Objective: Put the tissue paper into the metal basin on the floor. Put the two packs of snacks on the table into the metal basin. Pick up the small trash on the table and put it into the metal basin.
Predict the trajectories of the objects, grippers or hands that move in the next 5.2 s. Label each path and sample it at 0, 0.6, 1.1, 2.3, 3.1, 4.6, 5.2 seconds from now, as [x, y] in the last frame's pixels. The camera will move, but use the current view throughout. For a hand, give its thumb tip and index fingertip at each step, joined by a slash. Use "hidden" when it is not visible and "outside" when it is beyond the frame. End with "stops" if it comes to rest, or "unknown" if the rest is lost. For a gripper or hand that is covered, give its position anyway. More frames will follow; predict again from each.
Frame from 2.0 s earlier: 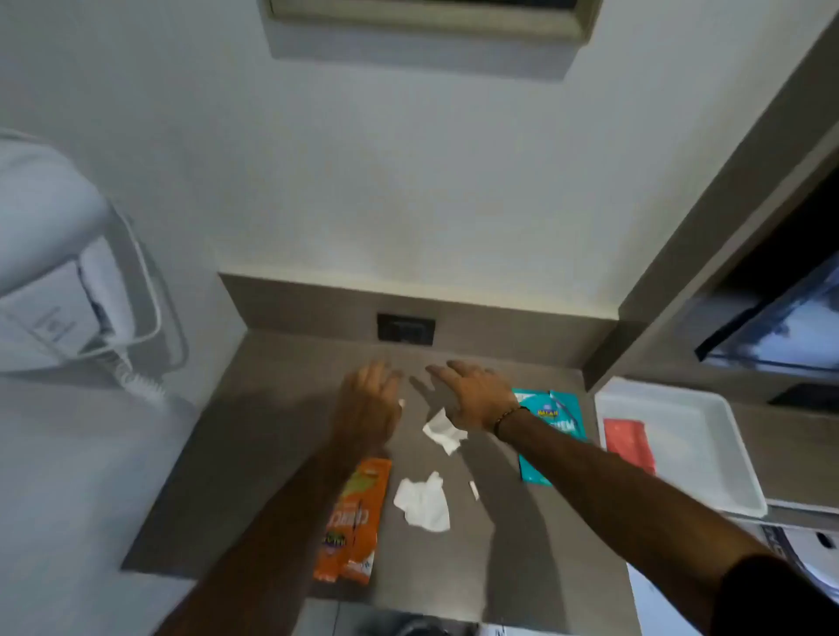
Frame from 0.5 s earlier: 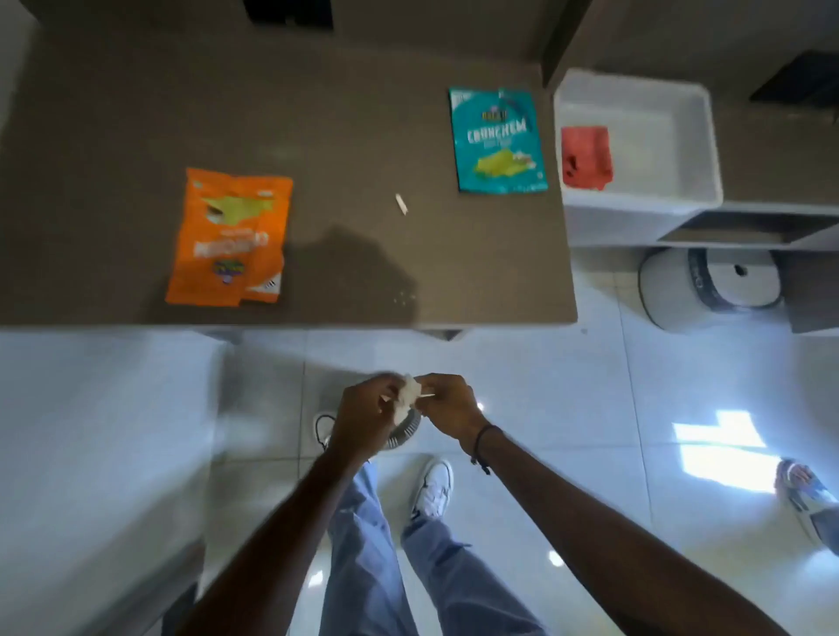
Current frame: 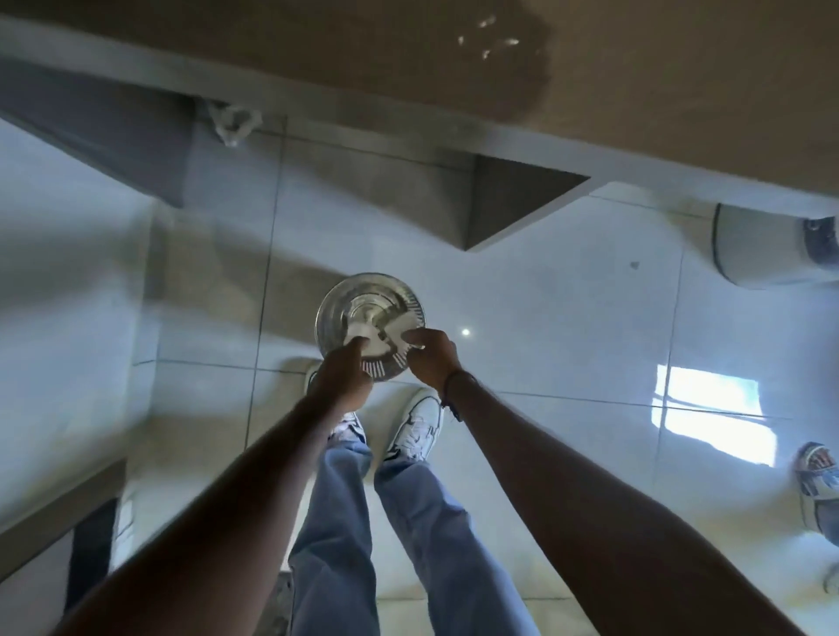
crumpled white tissue paper: [380, 336] [366, 317] stops
orange snack packet: outside outside outside outside hidden [410, 552] hidden
teal snack packet: outside outside outside outside outside [367, 348] [367, 348]
left hand: [356, 377]/[367, 340] [92, 247]/[162, 219] outside outside outside/[678, 16] [451, 251]/[461, 224] outside
right hand: [410, 356]/[404, 342] [321, 261]/[253, 255] outside outside outside [630, 281]/[560, 269] outside

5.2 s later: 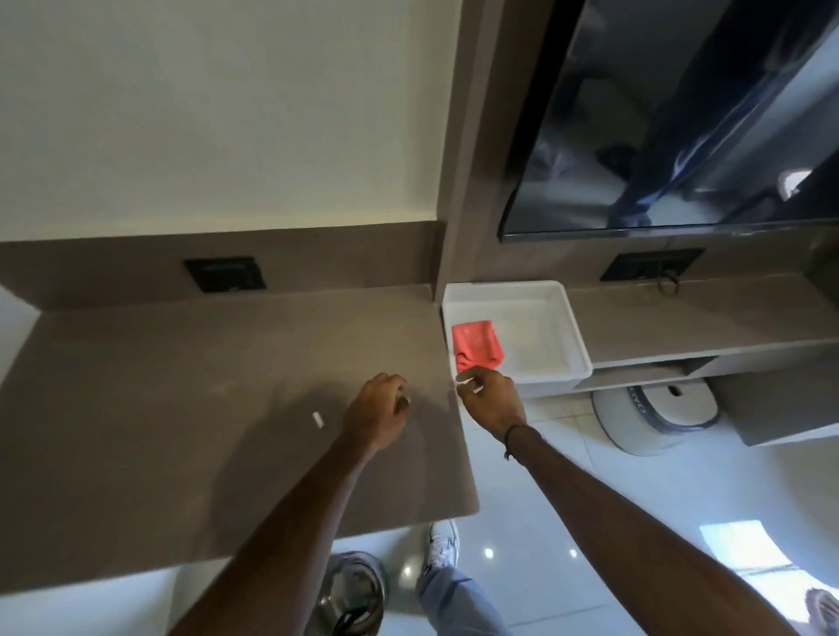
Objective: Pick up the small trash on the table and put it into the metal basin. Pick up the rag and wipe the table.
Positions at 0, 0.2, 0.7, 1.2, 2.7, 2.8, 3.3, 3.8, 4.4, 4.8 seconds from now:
small white scrap: [317, 420] [317, 420] [311, 422] [305, 570] hidden hidden hidden hidden hidden hidden
folded red rag: [477, 345] [477, 345] [477, 345] [477, 345] [478, 351] [477, 352] [418, 380] [416, 392] stops
left hand: [401, 400]/[404, 396] [398, 369]/[400, 368] [260, 447]/[255, 434] [242, 514]/[228, 472] [469, 348]/[467, 320] [471, 347]/[469, 323] [413, 363]/[407, 348] [357, 461]/[365, 445] [294, 620]/[292, 609] outside/[300, 631]
right hand: [464, 387]/[456, 383] [463, 362]/[452, 363] [306, 422]/[319, 422] [287, 580]/[297, 571] [478, 344]/[490, 348] [478, 347]/[488, 350] [425, 371]/[438, 372] [420, 481]/[433, 490] [358, 604]/[369, 601] [369, 608]/[380, 605]

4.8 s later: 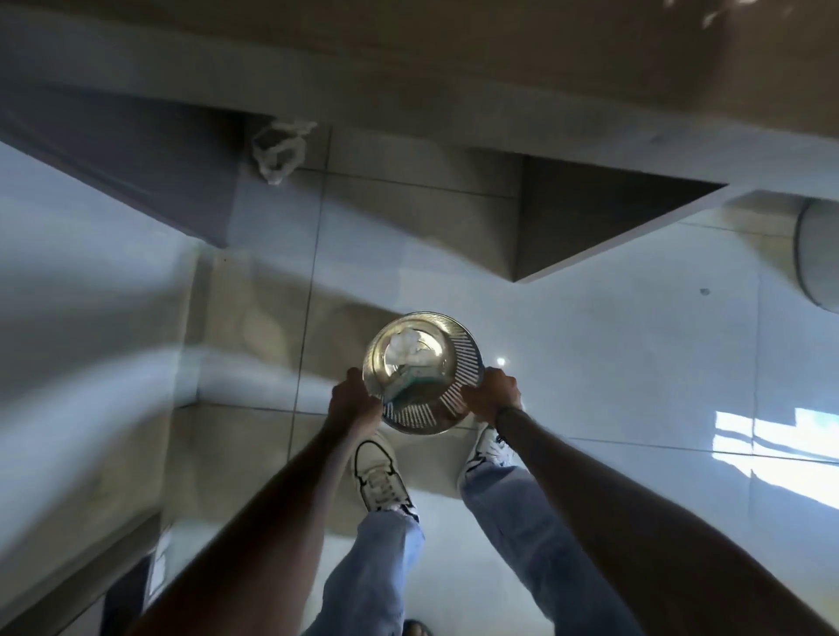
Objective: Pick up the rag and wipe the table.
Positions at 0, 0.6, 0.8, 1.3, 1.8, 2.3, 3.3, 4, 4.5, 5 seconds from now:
orange snack packet: hidden [418, 423] [429, 502] [425, 522] [466, 375] [418, 358] [386, 469] [396, 374] [410, 367] [423, 397]
teal snack packet: [412, 380] [376, 393] [347, 436] [305, 387] [346, 316] [268, 296] [226, 390] [337, 337] [375, 360] [378, 383]
round slotted metal basin: [422, 372] [436, 452] [460, 528] [475, 476] [513, 371] [452, 359] [418, 448] [420, 389] [421, 387] [424, 411]
left hand: [378, 401]/[362, 385] [346, 434]/[351, 409] [326, 517]/[338, 469] [355, 516]/[293, 472] [409, 372]/[357, 386] [320, 380]/[291, 395] [233, 506]/[229, 466] [320, 400]/[329, 373] [391, 388]/[383, 382] [364, 453]/[357, 418]
right hand: [465, 387]/[476, 386] [530, 454]/[524, 452] [614, 518]/[590, 473] unknown

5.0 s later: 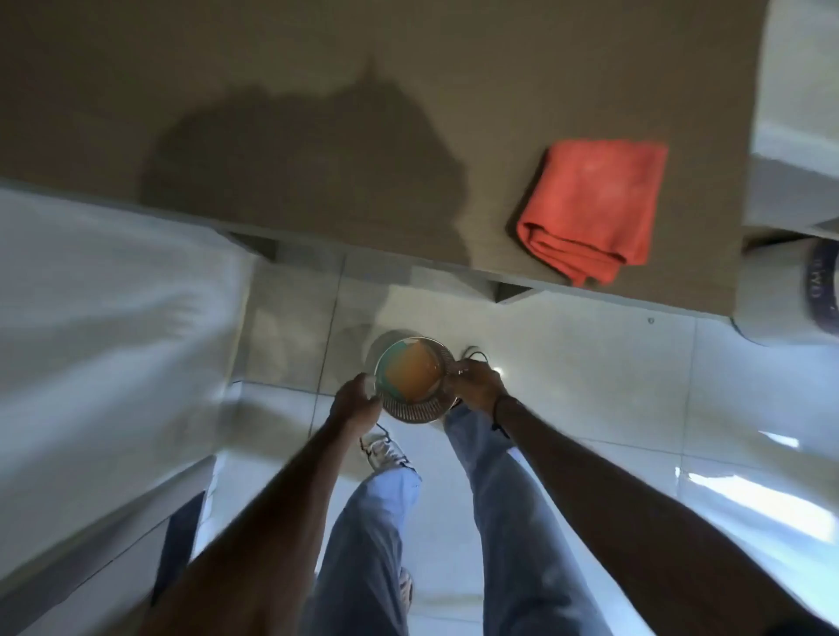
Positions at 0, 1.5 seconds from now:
folded red rag: [595, 210] [789, 86]
left hand: [379, 399]/[376, 382] [826, 28]/[825, 8]
right hand: [448, 382]/[444, 383] outside

